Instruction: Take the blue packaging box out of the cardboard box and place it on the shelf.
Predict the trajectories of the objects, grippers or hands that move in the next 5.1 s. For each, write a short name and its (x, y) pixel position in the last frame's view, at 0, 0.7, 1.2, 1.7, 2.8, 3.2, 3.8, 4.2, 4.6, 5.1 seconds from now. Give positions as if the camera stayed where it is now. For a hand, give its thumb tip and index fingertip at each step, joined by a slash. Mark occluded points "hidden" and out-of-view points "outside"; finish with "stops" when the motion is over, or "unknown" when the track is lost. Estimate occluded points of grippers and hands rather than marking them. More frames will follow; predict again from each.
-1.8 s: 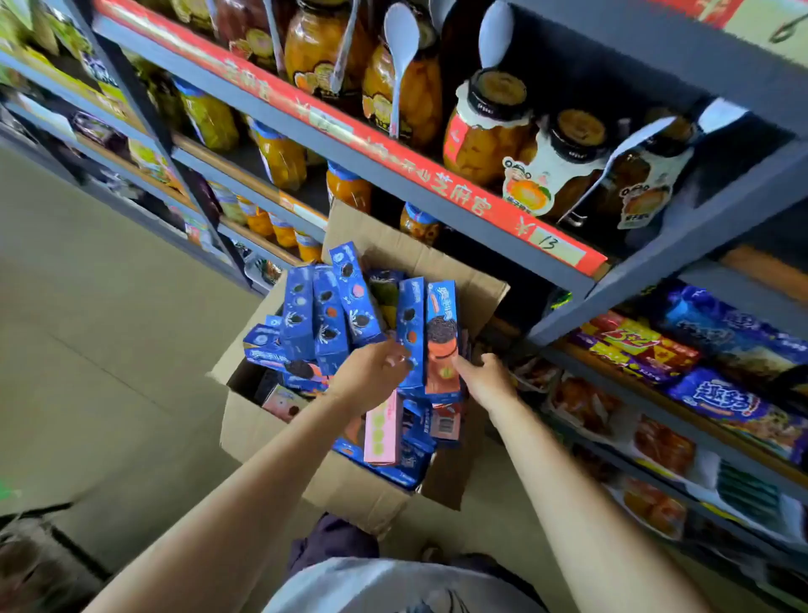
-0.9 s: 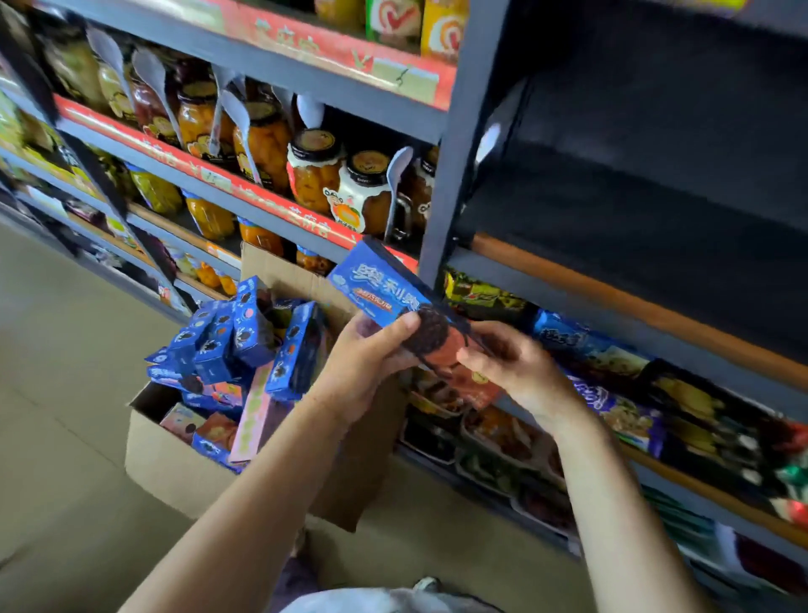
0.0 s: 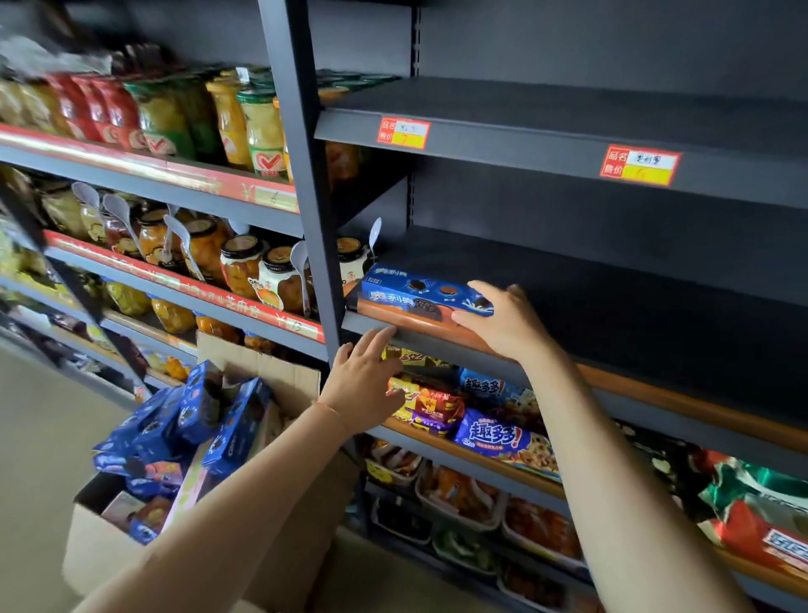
blue and pink Oreo box: (199, 401) (199, 401) (199, 401) (197, 390) (204, 335) (394, 315) (603, 332) (600, 347) stops
blue and orange Oreo box: (162, 426) (162, 426) (162, 426) (162, 426) (162, 426) (162, 426) (162, 426) (162, 426) (162, 426) (165, 398)
left hand: (406, 387)/(405, 369) (260, 401)/(265, 402) (164, 439)/(143, 421) (164, 426)/(137, 417) (193, 334)/(211, 332) (371, 306)/(386, 306) (495, 336)/(481, 289) (451, 303)/(446, 273) (203, 377)/(209, 385) (142, 418)/(122, 415)
right hand: (455, 309)/(473, 279) (314, 376)/(308, 378) (228, 431)/(231, 425) (180, 406)/(212, 391) (200, 329)/(202, 341) (393, 326)/(400, 312) (596, 338)/(598, 299) (517, 297)/(514, 277) (269, 354)/(260, 353) (139, 416)/(144, 397)

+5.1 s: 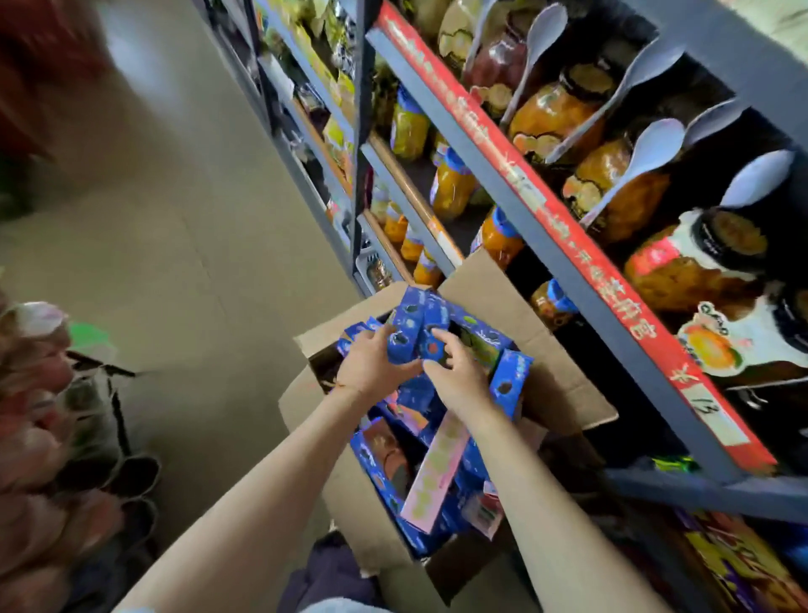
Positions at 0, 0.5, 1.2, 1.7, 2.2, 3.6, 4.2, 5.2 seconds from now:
blue and white Oreo box: (407, 325) (400, 318) (618, 404) outside outside outside stops
blue and orange Oreo box: (434, 329) (430, 338) (464, 349) stops
left hand: (423, 361)/(393, 327) (402, 346)/(388, 333) (611, 523)/(615, 446) outside outside outside (454, 431)/(454, 446) (308, 253)/(319, 258)
right hand: (426, 363)/(428, 331) (436, 362)/(440, 342) (663, 450)/(654, 433) outside outside outside (539, 478)/(519, 475) (354, 259)/(347, 255)

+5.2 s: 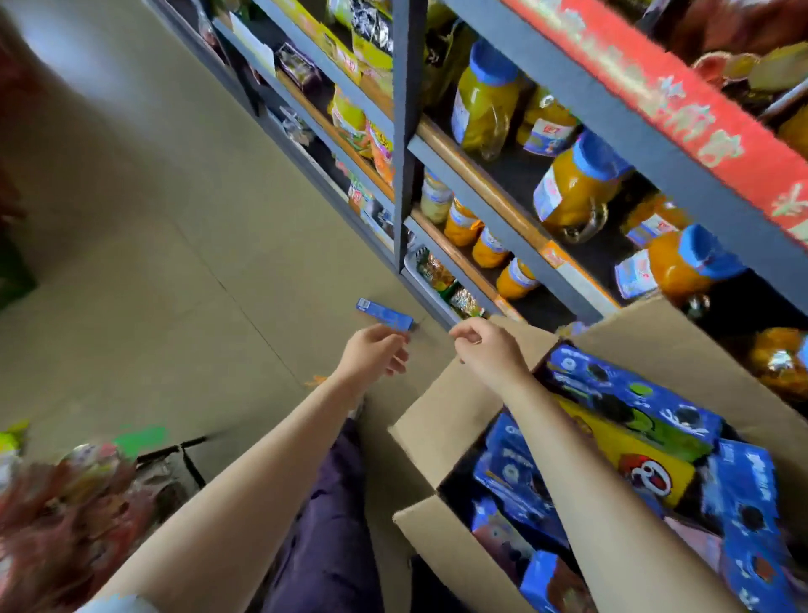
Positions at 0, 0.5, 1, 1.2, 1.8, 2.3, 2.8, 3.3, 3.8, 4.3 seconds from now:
blue and orange Oreo box: (385, 315) (385, 315) (381, 312) (382, 315) (352, 298) (382, 245) hidden hidden hidden hidden
left hand: (393, 344)/(408, 346) (359, 295)/(359, 295) (368, 316)/(372, 319) (364, 322)/(369, 323) (347, 296)/(354, 308) (390, 258)/(413, 259) unknown
right hand: (461, 342)/(449, 337) (391, 302)/(391, 297) (394, 319)/(401, 305) (393, 329)/(400, 313) (354, 300)/(356, 306) (400, 275)/(405, 282) unknown

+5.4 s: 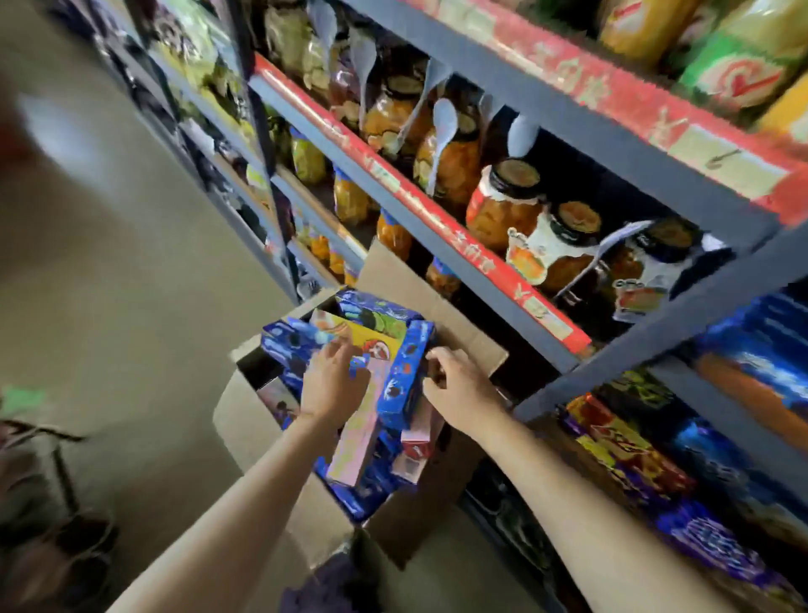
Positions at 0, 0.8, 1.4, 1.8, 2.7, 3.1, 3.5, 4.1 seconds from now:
blue and orange Oreo box: (404, 372) (419, 366) (697, 422) outside outside outside outside outside
left hand: (363, 372)/(357, 358) (367, 404)/(344, 366) (721, 417)/(662, 391) outside outside outside outside (374, 427)/(360, 411)
right hand: (426, 381)/(427, 361) (413, 349)/(434, 346) (712, 428)/(699, 379) outside outside outside outside (415, 430)/(408, 420)

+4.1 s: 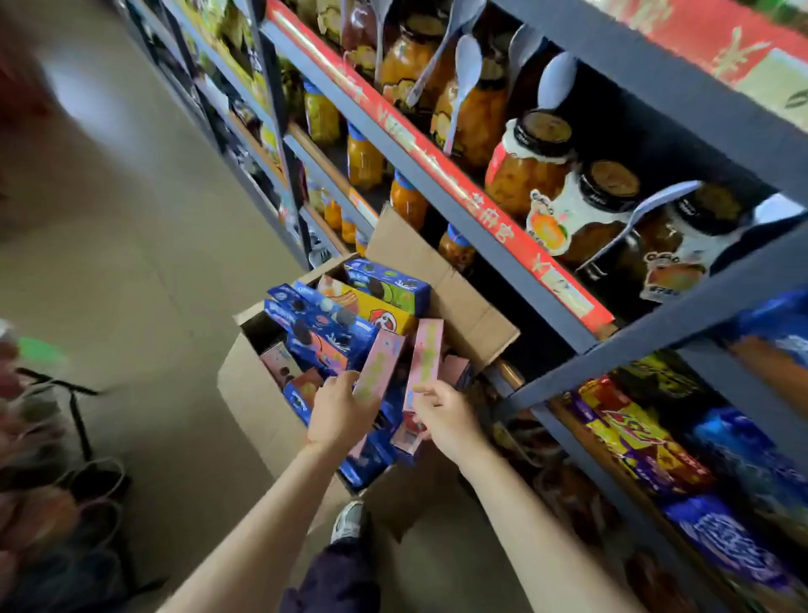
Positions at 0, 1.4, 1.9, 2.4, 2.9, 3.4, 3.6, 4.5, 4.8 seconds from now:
blue and pink Oreo box: (309, 331) (358, 268) (665, 372) outside outside outside stops
left hand: (373, 397)/(359, 381) (380, 306)/(357, 288) (682, 417)/(673, 381) outside outside outside outside outside outside
right hand: (414, 402)/(407, 392) (369, 328)/(381, 291) (677, 428)/(690, 401) outside outside outside outside outside outside

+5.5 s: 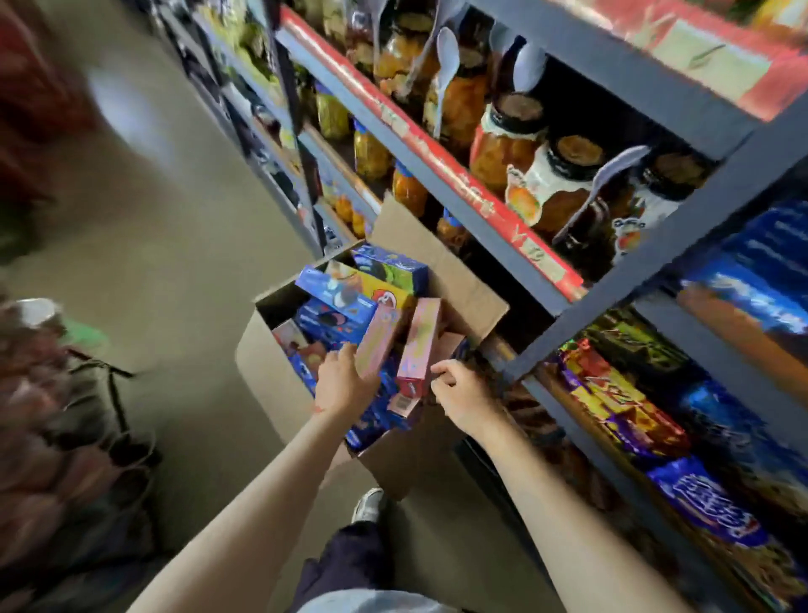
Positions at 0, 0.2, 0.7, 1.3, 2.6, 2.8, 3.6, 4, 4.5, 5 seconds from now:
pink and green Oreo box: (376, 341) (376, 346) (404, 321) (762, 356) outside outside stops
pink and green Oreo box: (419, 345) (419, 345) (419, 345) (419, 345) (419, 345) (419, 345) (420, 335) (406, 338) (479, 316) (700, 322)
left hand: (376, 373)/(356, 354) (374, 371)/(350, 349) (392, 341)/(394, 329) outside outside outside (425, 384)/(403, 369) (398, 349)/(395, 356) (418, 366)/(436, 340) (643, 380)/(664, 297)
right hand: (434, 385)/(426, 376) (414, 382)/(417, 368) (402, 324)/(409, 320) outside outside outside (443, 435)/(442, 438) (459, 382)/(449, 384) (477, 300)/(481, 298) (759, 349)/outside

